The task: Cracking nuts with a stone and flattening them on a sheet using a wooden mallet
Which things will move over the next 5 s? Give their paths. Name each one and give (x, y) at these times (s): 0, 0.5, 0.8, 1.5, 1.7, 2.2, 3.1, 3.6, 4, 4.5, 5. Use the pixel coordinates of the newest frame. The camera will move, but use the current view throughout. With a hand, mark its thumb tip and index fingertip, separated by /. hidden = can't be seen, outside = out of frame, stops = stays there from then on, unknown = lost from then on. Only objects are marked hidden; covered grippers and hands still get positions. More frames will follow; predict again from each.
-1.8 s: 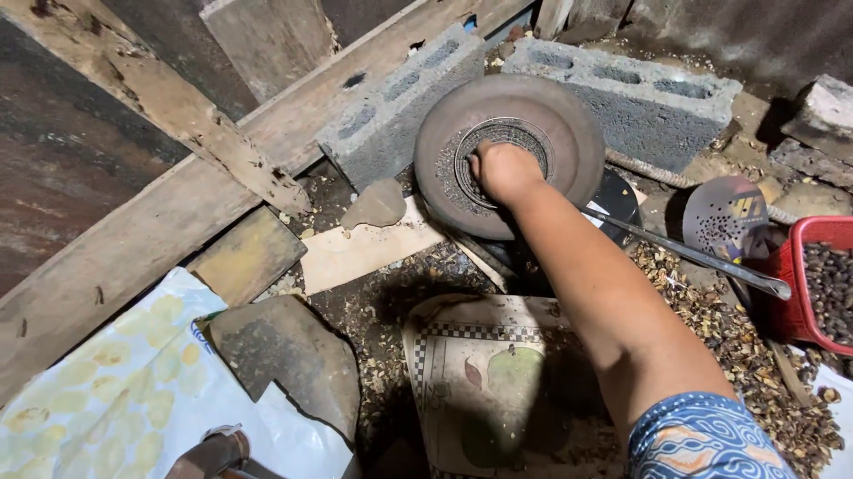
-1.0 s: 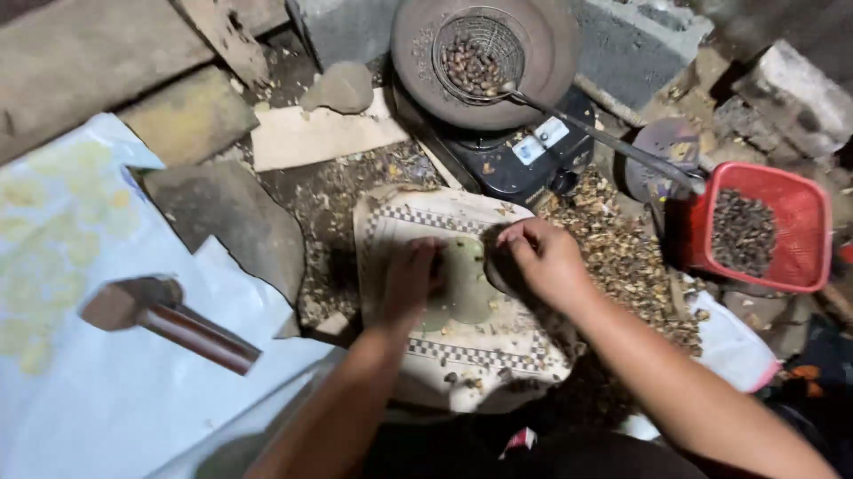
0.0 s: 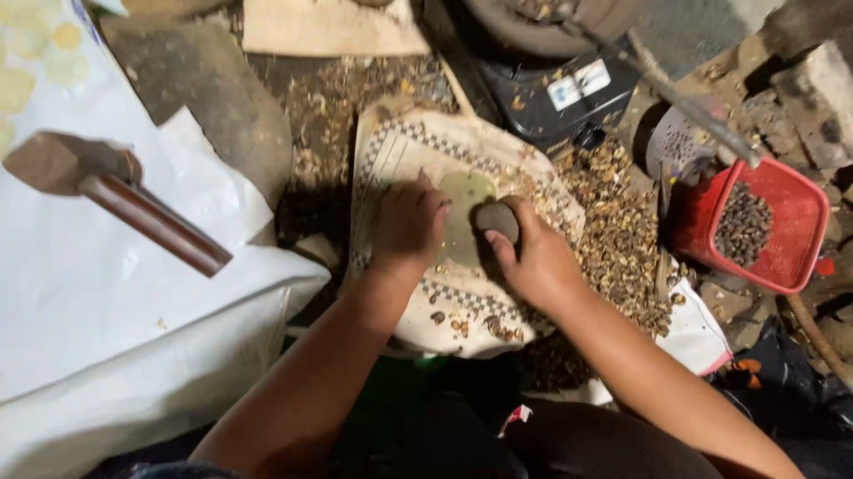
round grey stone: (496, 222) (467, 207) (481, 198) (484, 200) (466, 200) (481, 205) (465, 194) (462, 199) (468, 187) (468, 186) (469, 208)
handful of nuts: hidden hidden hidden hidden hidden hidden (448, 215) (438, 216) (430, 217) (436, 220) (427, 232)
left hand: (448, 211)/(444, 203) (446, 217)/(446, 200) (434, 212)/(440, 204) (455, 217)/(453, 203) (434, 208)/(440, 198) (447, 214)/(441, 205) (433, 207)/(437, 188) (439, 217)/(436, 193) (432, 215)/(429, 199) (429, 208)/(431, 189) (432, 204)/(429, 196)
right hand: (493, 239)/(504, 204) (464, 226)/(474, 184) (469, 215)/(481, 182) (479, 215)/(488, 178) (465, 222)/(467, 183) (481, 225)/(485, 187) (467, 212)/(477, 178) (463, 221)/(470, 177) (465, 208)/(474, 175) (464, 203)/(476, 167) (476, 232)/(475, 192)

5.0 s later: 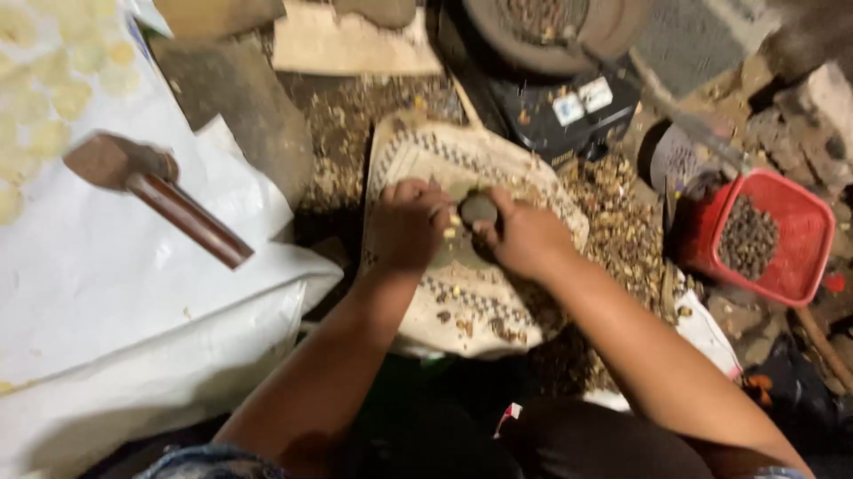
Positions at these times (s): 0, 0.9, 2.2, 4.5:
round grey stone: (478, 210) (465, 204) (437, 198) (538, 219)
left hand: (444, 206)/(441, 199) (430, 207)/(429, 199) (414, 208)/(420, 207) (461, 299)/(470, 281)
right hand: (485, 233)/(485, 195) (462, 231)/(455, 198) (444, 224)/(444, 186) (486, 235)/(491, 230)

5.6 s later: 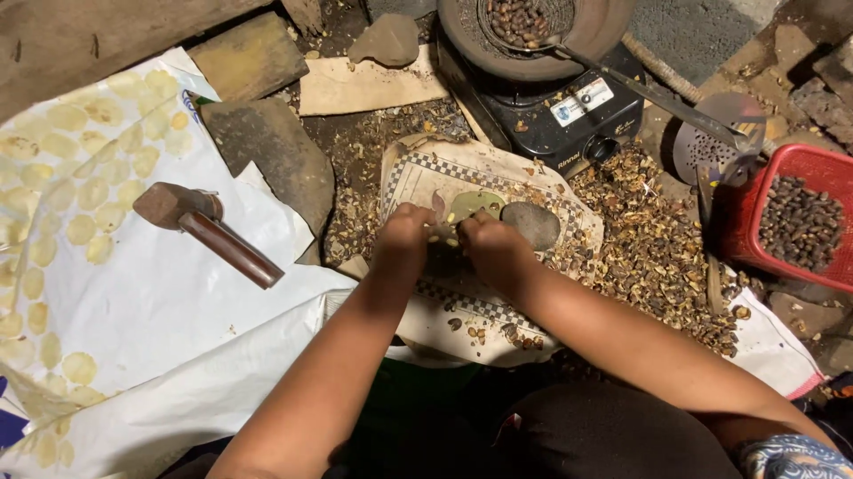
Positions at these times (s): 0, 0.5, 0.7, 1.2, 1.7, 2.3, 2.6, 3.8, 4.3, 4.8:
handful of nuts: (448, 229) (443, 235) (433, 237) (430, 264) (398, 258) (388, 264) (393, 267) (401, 254) (54, 227) (38, 237)
left hand: (439, 229)/(437, 224) (434, 217)/(436, 248) (415, 235)/(418, 256) (427, 229)/(441, 231) (394, 235)/(397, 247) (383, 224)/(384, 243) (383, 236)/(390, 247) (399, 224)/(412, 231) (62, 207)/(67, 205) (109, 224)/(98, 218)
right hand: (475, 242)/(473, 240) (468, 239)/(475, 236) (468, 241)/(465, 240) (449, 230)/(452, 239) (472, 238)/(469, 234) (446, 212)/(447, 209) (447, 219)/(450, 217) (400, 238)/(386, 215) (218, 238)/(230, 208) (178, 236)/(218, 219)

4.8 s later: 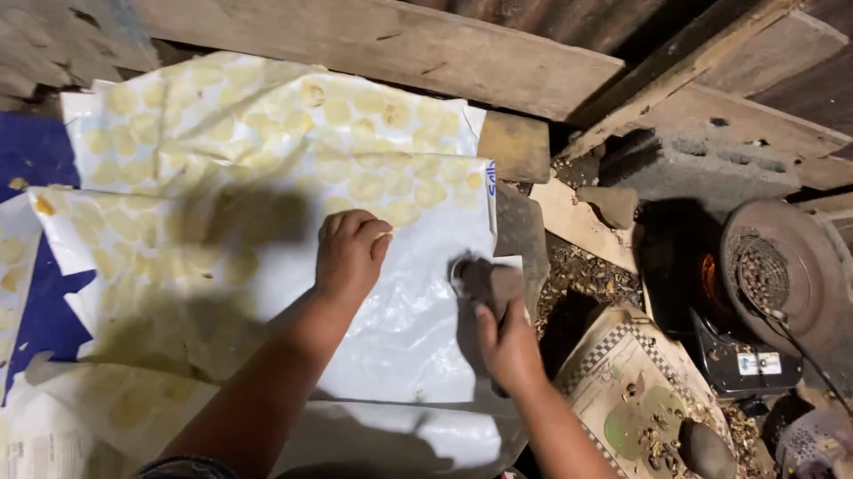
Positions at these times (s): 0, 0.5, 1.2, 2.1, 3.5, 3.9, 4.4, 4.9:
wooden-handled mallet: (496, 299) (656, 159) (492, 211) (530, 208) (514, 227) (513, 223) (606, 181) (486, 217)
handful of nuts: (364, 259) (318, 253) stops
left hand: (389, 236)/(388, 228) (459, 206)/(457, 202) (421, 241)/(430, 235) (368, 239)/(368, 233) (365, 240)/(368, 228) (361, 240)/(361, 234) (432, 226)/(428, 220) (361, 235)/(361, 233)
right hand: (473, 304)/(498, 302) (599, 188)/(609, 181) (480, 219)/(504, 214) (505, 230)/(526, 229) (498, 233)/(524, 232) (493, 237)/(521, 230) (553, 214)/(563, 225) (476, 233)/(487, 237)

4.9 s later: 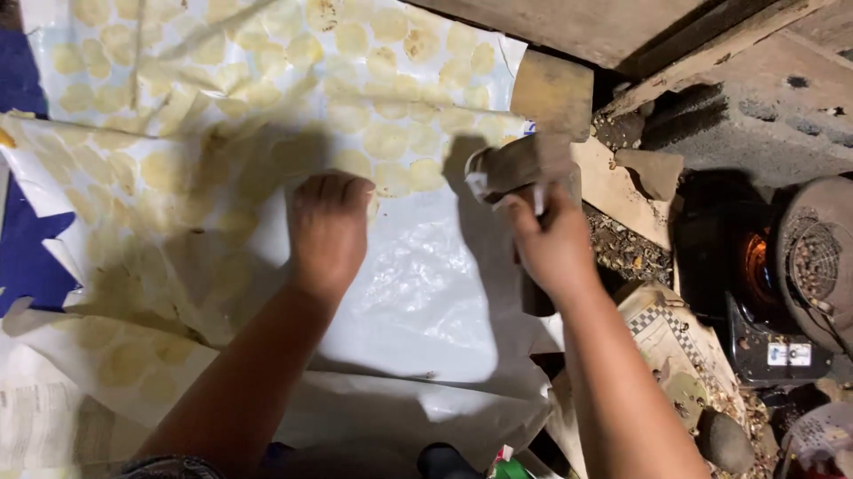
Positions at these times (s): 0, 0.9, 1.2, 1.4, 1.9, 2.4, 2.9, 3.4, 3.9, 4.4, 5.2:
wooden-handled mallet: (525, 180) (633, 144) (471, 211) (471, 211) (687, 152) (463, 218) (467, 220) (469, 217) (468, 220) (506, 178) (462, 206)
left hand: (376, 193)/(376, 191) (441, 202)/(442, 173) (392, 182)/(392, 159) (349, 173)/(351, 161) (425, 203)/(431, 191) (379, 206)/(359, 156) (398, 207)/(391, 177) (401, 200)/(398, 159) (413, 188)/(411, 179) (394, 219)/(390, 213) (374, 224)/(376, 213)
right hand: (513, 199)/(524, 204) (582, 177)/(603, 185) (465, 234)/(478, 231) (462, 235)/(488, 224) (682, 197)/(672, 215) (451, 240)/(484, 230) (449, 240)/(481, 239) (453, 239)/(478, 239) (450, 239)/(477, 232) (477, 203)/(509, 207) (465, 249)/(472, 246)

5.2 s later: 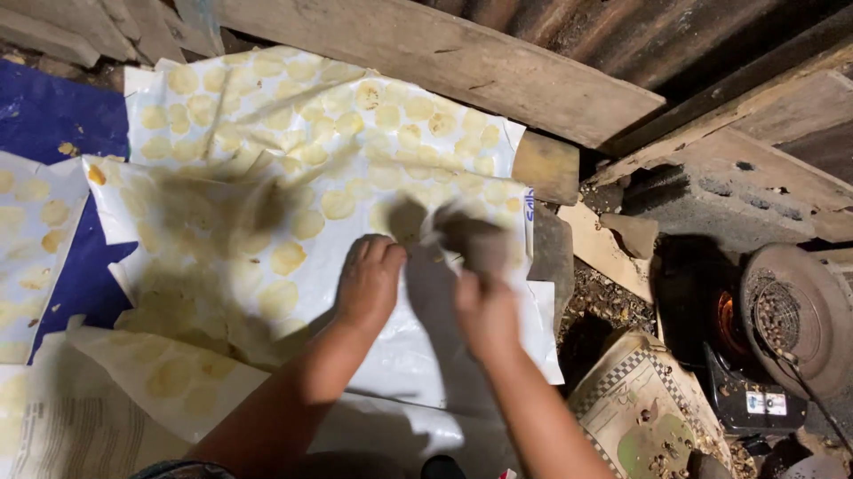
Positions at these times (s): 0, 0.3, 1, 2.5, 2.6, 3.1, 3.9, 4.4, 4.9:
wooden-handled mallet: (477, 253) (458, 256) (453, 257) (460, 289) stops
left hand: (400, 266)/(403, 256) (394, 263)/(405, 250) (377, 241)/(350, 204) unknown
right hand: (481, 287)/(486, 285) (450, 269)/(467, 278) (444, 273)/(468, 270) outside outside (760, 300)/(773, 305) (816, 338)/(801, 336) outside outside

